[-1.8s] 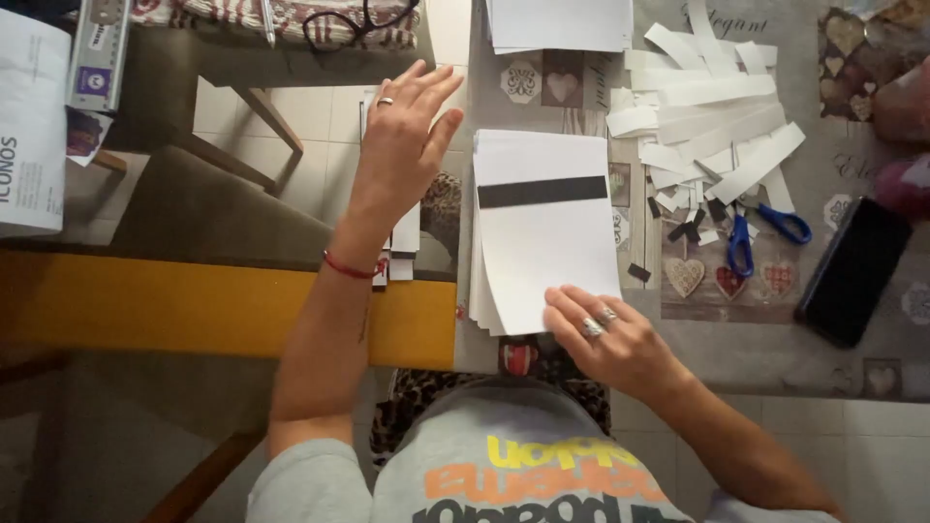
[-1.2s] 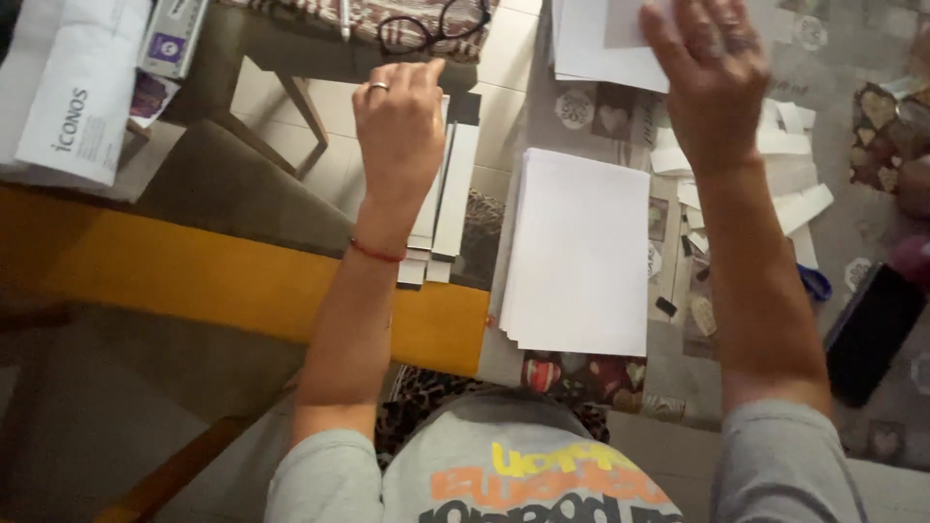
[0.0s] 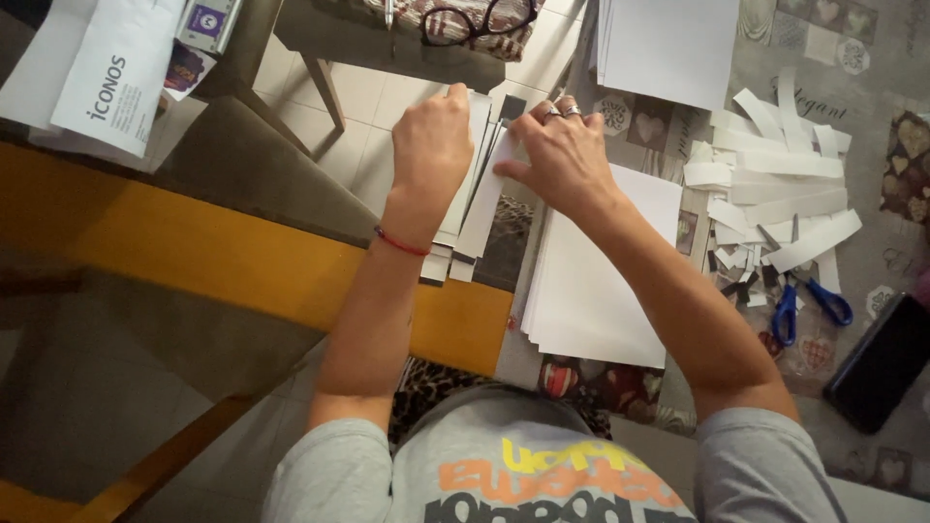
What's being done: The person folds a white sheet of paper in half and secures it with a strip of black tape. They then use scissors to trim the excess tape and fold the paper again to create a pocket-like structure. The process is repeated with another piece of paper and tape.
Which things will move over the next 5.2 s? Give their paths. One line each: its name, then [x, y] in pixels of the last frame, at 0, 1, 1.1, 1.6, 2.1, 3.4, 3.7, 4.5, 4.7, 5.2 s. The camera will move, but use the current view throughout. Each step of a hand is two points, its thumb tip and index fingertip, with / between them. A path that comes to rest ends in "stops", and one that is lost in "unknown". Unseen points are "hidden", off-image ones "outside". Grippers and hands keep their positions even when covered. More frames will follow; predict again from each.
black adhesive strip: [484, 196] [491, 199] [493, 199] [583, 139] [639, 204] [626, 214] stops
left hand: [446, 120]/[456, 112] [465, 111]/[462, 98] [482, 100]/[469, 70] [558, 172]/[564, 164] [597, 189]/[574, 206] [550, 158]/[569, 120] [535, 217]/[521, 228] [578, 240]/[591, 160] [580, 243]/[584, 157] [577, 244]/[592, 143]
right hand: [492, 173]/[518, 133] [495, 174]/[519, 136] [500, 167]/[524, 138] [613, 117]/[621, 116] [709, 230]/[706, 236] [645, 273]/[698, 208] [678, 285]/[727, 226] [665, 240]/[683, 239] [665, 242]/[676, 249] [684, 229]/[691, 240]

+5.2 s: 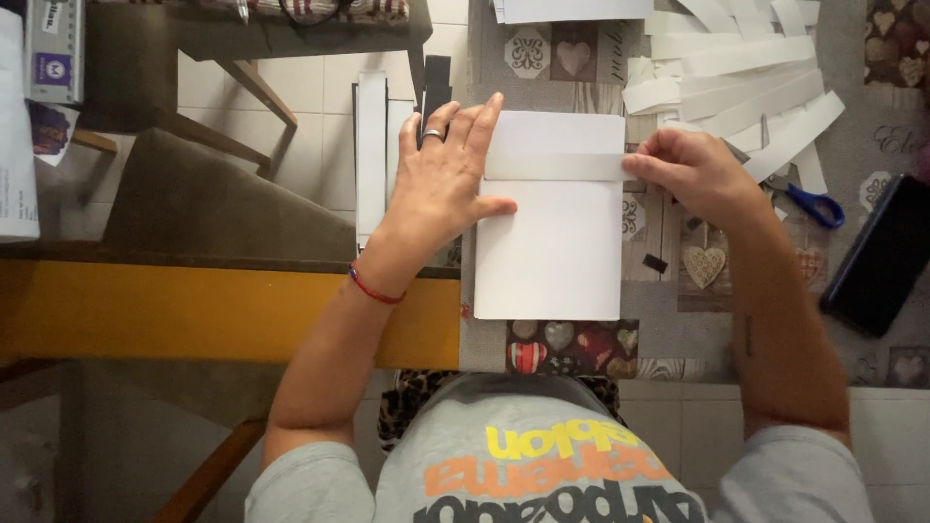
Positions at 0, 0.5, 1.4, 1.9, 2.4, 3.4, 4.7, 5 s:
black adhesive strip: [554, 167] [554, 166] [591, 174] [599, 175] [646, 170] [683, 167] [676, 160] [615, 154]
blue-handled scissors: [804, 200] [804, 200] [804, 200] [796, 224] [800, 259] [723, 245] [797, 216] [794, 182]
left hand: [515, 211]/[498, 98] [512, 213]/[498, 107] [557, 176]/[561, 170] [567, 180]/[568, 169] [611, 166]/[618, 166] [654, 166]/[662, 158] [653, 159]/[660, 149] [588, 152]/[600, 153]
right hand: [628, 168]/[638, 177] [628, 161]/[630, 170] [770, 228]/[833, 191] [793, 250]/[817, 225] [756, 276]/[772, 243] [677, 280]/[678, 254] [745, 241]/[778, 228] [782, 228]/[831, 189]

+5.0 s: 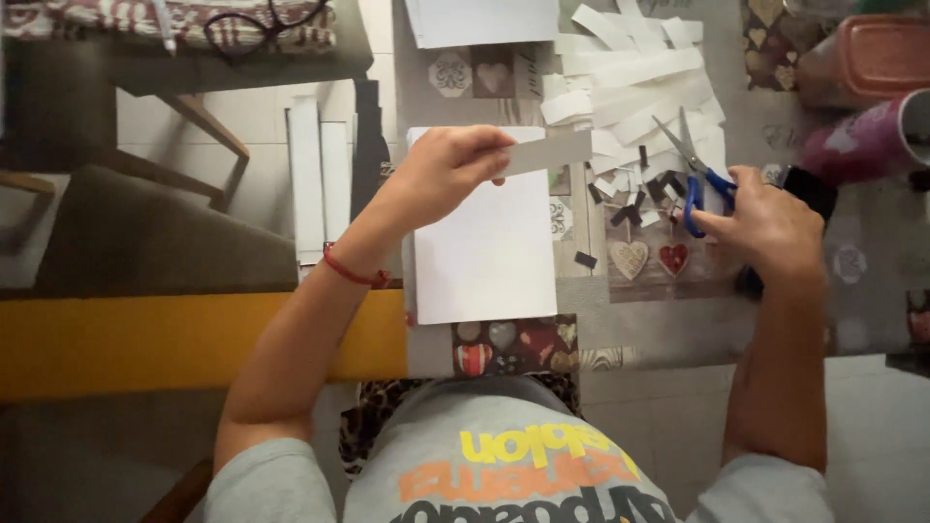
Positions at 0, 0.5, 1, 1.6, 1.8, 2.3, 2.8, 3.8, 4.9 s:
black adhesive strip: [527, 155] [516, 158] [477, 117] [480, 105] stops
left hand: [504, 155]/[517, 156] [509, 177]/[517, 145] [461, 132]/[476, 107] [471, 150]/[476, 106] [475, 154]/[476, 108] [480, 154]/[476, 103] stops
right hand: [693, 217]/[731, 180] [515, 130]/[510, 107] [478, 118]/[481, 84] [478, 123]/[482, 113] [481, 122]/[482, 114] [482, 114]/[482, 110] stops

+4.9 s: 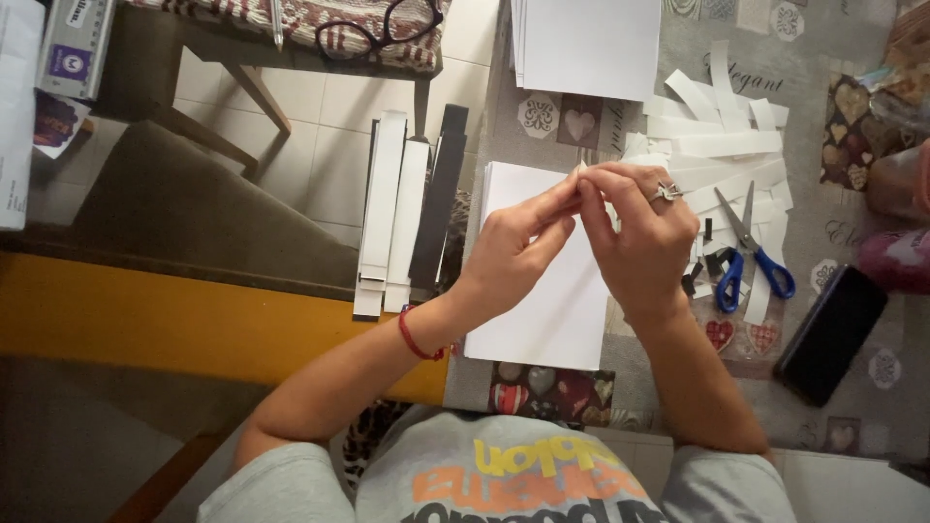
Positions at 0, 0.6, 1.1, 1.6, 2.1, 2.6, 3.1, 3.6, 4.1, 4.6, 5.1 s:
black adhesive strip: [581, 170] [580, 169] [581, 168] [581, 166] [593, 175] [600, 206] [586, 170] [593, 195] [598, 204] [615, 223] [585, 220]
white backing paper strip: hidden hidden hidden hidden hidden [626, 205] [789, 142] [760, 165] stops
left hand: [568, 220]/[577, 171] [564, 220]/[575, 170] [564, 217]/[579, 167] [563, 218]/[579, 169] [573, 219]/[592, 173] [581, 214]/[584, 208] [540, 183]/[550, 177] [555, 203]/[563, 204] [551, 207]/[560, 210] [560, 198]/[576, 188] [535, 192]/[515, 200]
right hand: [587, 176]/[587, 175] [582, 180]/[583, 175] [588, 176]/[588, 171] [586, 177]/[587, 170] [599, 184]/[601, 188] [634, 198]/[638, 202] [899, 160]/[884, 168] [573, 237]/[649, 208] [590, 255]/[616, 215] [667, 236]/[684, 233] [650, 244]/[651, 235]

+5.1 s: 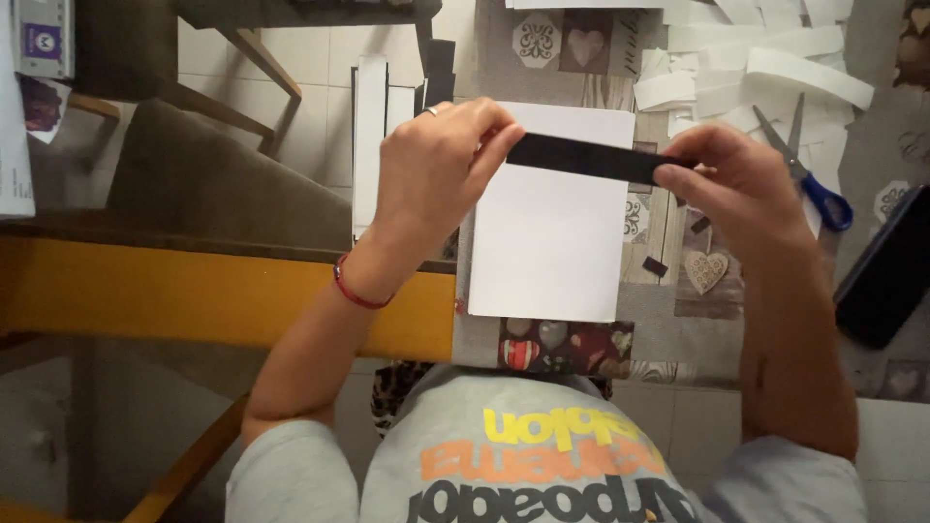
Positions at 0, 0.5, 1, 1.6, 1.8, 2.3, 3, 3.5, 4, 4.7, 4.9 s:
black adhesive strip: [584, 158] [569, 171] [560, 166] stops
left hand: [520, 130]/[499, 142] [498, 150]/[479, 164] [492, 141]/[473, 152] stops
right hand: [666, 180]/[667, 169] [633, 164]/[637, 167] [631, 160]/[624, 143] [627, 157]/[636, 145] [627, 157]/[636, 147] [626, 157]/[636, 150] [627, 155]/[636, 148] [627, 156]/[636, 147] [624, 154]/[634, 147] [617, 153]/[630, 145] [617, 154]/[625, 145]

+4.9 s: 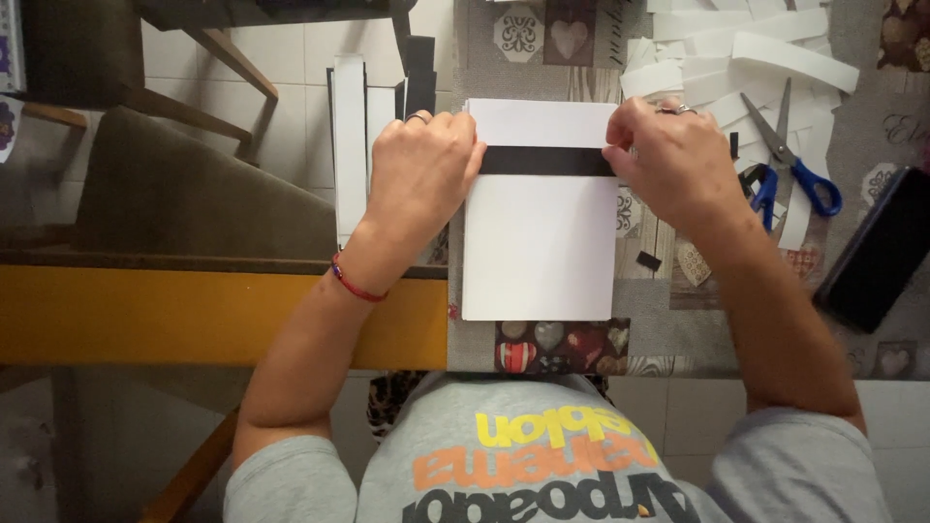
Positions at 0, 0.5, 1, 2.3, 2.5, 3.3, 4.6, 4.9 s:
white paper sheet: [541, 209] [541, 209] [541, 209] [541, 218] [540, 227] outside outside outside
black adhesive strip: [546, 160] [543, 160] [536, 157] [540, 183] [536, 192] outside hidden hidden
black adhesive strip with white backing: [420, 90] [420, 90] [420, 90] [420, 90] [420, 90] [420, 90] [487, 86] [564, 155]
left hand: [479, 142]/[455, 151] [484, 150]/[445, 146] [482, 146]/[457, 140] [466, 118]/[455, 131] [451, 106]/[444, 117] [347, 42]/[334, 53] [452, 127]/[459, 101] [485, 135]/[521, 119]
right hand: [606, 149]/[614, 139] [606, 157]/[655, 86] [519, 218]/[583, 142] [538, 332]/[522, 306] [543, 330]/[531, 317] outside [531, 56]/[547, 57] [638, 157]/[632, 152]

